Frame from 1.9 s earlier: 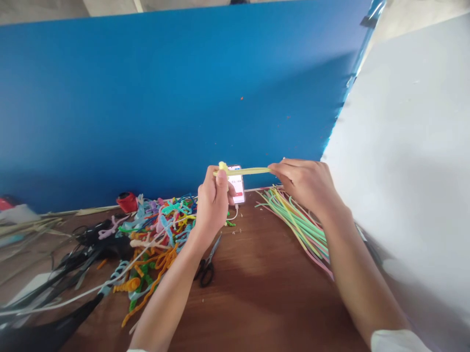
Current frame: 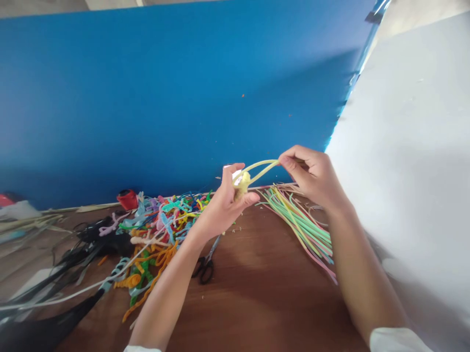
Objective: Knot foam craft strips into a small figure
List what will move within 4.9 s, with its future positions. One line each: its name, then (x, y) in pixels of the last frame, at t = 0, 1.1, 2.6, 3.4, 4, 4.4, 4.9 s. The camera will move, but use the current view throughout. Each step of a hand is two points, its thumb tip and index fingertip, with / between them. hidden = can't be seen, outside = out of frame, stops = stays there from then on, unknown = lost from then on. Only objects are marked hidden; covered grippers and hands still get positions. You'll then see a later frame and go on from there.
coiled yellow pipe-cleaner figure: (242, 187) (219, 185) (232, 193) (226, 191) (227, 190) stops
folded yellow pipe cleaner: (259, 169) (257, 165) (264, 170) (273, 167) (269, 170) stops
left hand: (258, 192)/(246, 169) (237, 174)/(235, 161) (240, 179)/(243, 175) (238, 177)/(242, 177) (236, 179)/(242, 177) (238, 181)/(242, 183) (236, 184)/(244, 183)
right hand: (280, 159)/(279, 169) (288, 161)/(286, 171) (283, 171)/(289, 171) (287, 165)/(283, 169) (291, 164)/(287, 168) (294, 162)/(292, 169) (296, 162)/(292, 167)

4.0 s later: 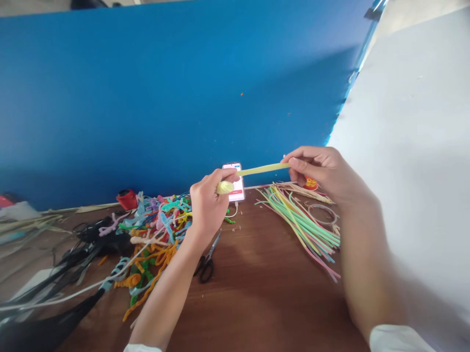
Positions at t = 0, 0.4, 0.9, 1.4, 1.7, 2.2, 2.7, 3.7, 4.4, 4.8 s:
coiled yellow pipe-cleaner figure: (224, 189) (230, 193) (227, 191) (227, 191) (236, 192) (232, 190) (234, 192) (225, 182) (242, 177) (245, 176)
folded yellow pipe cleaner: (266, 168) (267, 170) (268, 170) (266, 170) (260, 178) (250, 181) (249, 184) (276, 147) (258, 160) (253, 164)
left hand: (232, 177)/(238, 176) (235, 180)/(239, 181) (233, 182)/(240, 182) (231, 185)/(240, 188) (235, 189)/(243, 189) (236, 188)/(245, 184) (229, 191)/(244, 188) (234, 188)/(224, 171) (246, 177)/(245, 175) (247, 181)/(246, 169)
right hand: (287, 162)/(284, 166) (290, 160)/(289, 167) (292, 160)/(289, 165) (286, 160)/(284, 166) (262, 174)/(258, 173) (255, 183)/(248, 188) (263, 179)/(256, 187) (287, 157)/(279, 163) (267, 170)/(264, 170) (264, 173)/(257, 171)

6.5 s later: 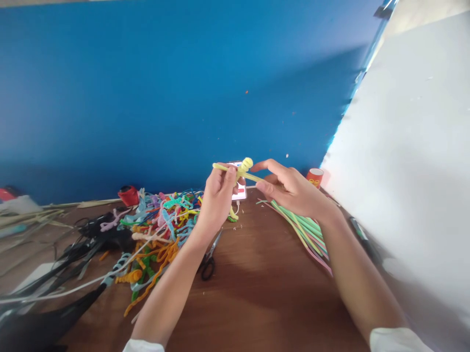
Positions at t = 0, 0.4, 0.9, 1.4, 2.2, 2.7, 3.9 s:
coiled yellow pipe-cleaner figure: (242, 171) (247, 170) (247, 172) (255, 175) (248, 171) (246, 169) (253, 172)
left hand: (234, 167)/(238, 173) (244, 169)/(245, 173) (250, 173)/(252, 193) (257, 176)/(255, 195) (252, 173)/(256, 187) (247, 169)/(247, 173) (253, 173)/(251, 174)
right hand: (256, 184)/(253, 178) (254, 180)/(262, 191) (259, 180)/(266, 192) (259, 179)/(260, 189) (264, 176)/(267, 186) (262, 178)/(261, 179) (255, 175)/(259, 189)

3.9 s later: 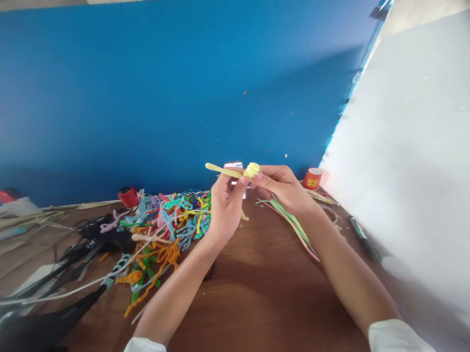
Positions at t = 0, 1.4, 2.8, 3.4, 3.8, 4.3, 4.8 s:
coiled yellow pipe-cleaner figure: (250, 174) (249, 175) (248, 175) (235, 170) (237, 170) (245, 172) (244, 171)
left hand: (250, 175)/(248, 176) (254, 176)/(250, 175) (248, 175)/(249, 175) (237, 166)/(237, 170) (240, 167)/(239, 176) (248, 172)/(244, 174) (246, 172)/(245, 174)
right hand: (252, 177)/(257, 191) (256, 174)/(256, 181) (250, 173)/(255, 183) (255, 176)/(259, 179) (251, 181)/(243, 174) (255, 174)/(252, 180) (253, 174)/(260, 189)

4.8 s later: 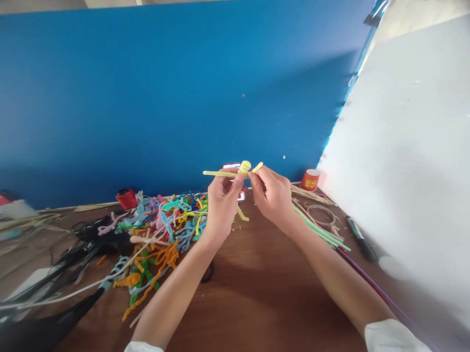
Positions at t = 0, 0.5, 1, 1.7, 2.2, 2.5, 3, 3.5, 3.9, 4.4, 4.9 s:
coiled yellow pipe-cleaner figure: (243, 172) (236, 174) (246, 174) (236, 172) (242, 174) (244, 173) (238, 174) (242, 175) (244, 174) (231, 171) (245, 178)
left hand: (245, 173)/(243, 175) (240, 172)/(243, 180) (248, 175)/(248, 179) (241, 166)/(242, 187) (245, 173)/(246, 190) (245, 176)/(246, 180) (248, 175)/(242, 192) (248, 178)/(246, 189) (246, 180)/(246, 185) (240, 172)/(239, 189) (243, 184)/(242, 190)
right hand: (252, 175)/(258, 189) (247, 176)/(249, 184) (250, 174)/(257, 188) (252, 184)/(239, 181) (249, 180)/(251, 187) (245, 174)/(253, 191) (254, 181)/(249, 181) (252, 176)/(258, 188) (250, 173)/(264, 188) (253, 183)/(243, 167) (251, 176)/(261, 193)

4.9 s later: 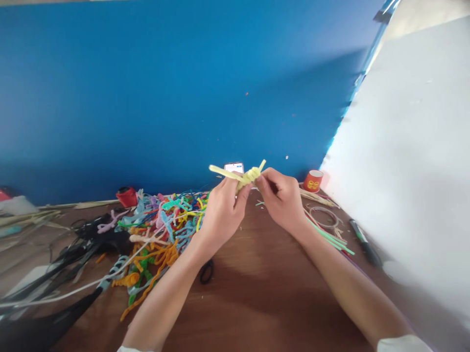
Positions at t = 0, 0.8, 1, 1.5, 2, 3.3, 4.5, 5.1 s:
coiled yellow pipe-cleaner figure: (250, 178) (239, 180) (242, 182) (248, 181) (232, 179) stops
folded yellow pipe cleaner: (243, 179) (240, 181) (241, 182) (243, 185) (233, 179) (235, 180) (236, 182) (233, 180)
left hand: (248, 185)/(246, 191) (253, 180)/(247, 199) (255, 184)/(250, 202) (251, 183)/(249, 194) (244, 178)/(242, 196) (252, 178)/(237, 196) (253, 176)/(245, 188) (251, 176)/(245, 193)
right hand: (257, 176)/(266, 194) (260, 185)/(253, 178) (261, 190)/(249, 190) (254, 182)/(259, 193) (256, 186)/(250, 184) (258, 191)/(249, 180) (265, 187)/(254, 181) (258, 188)/(256, 196)

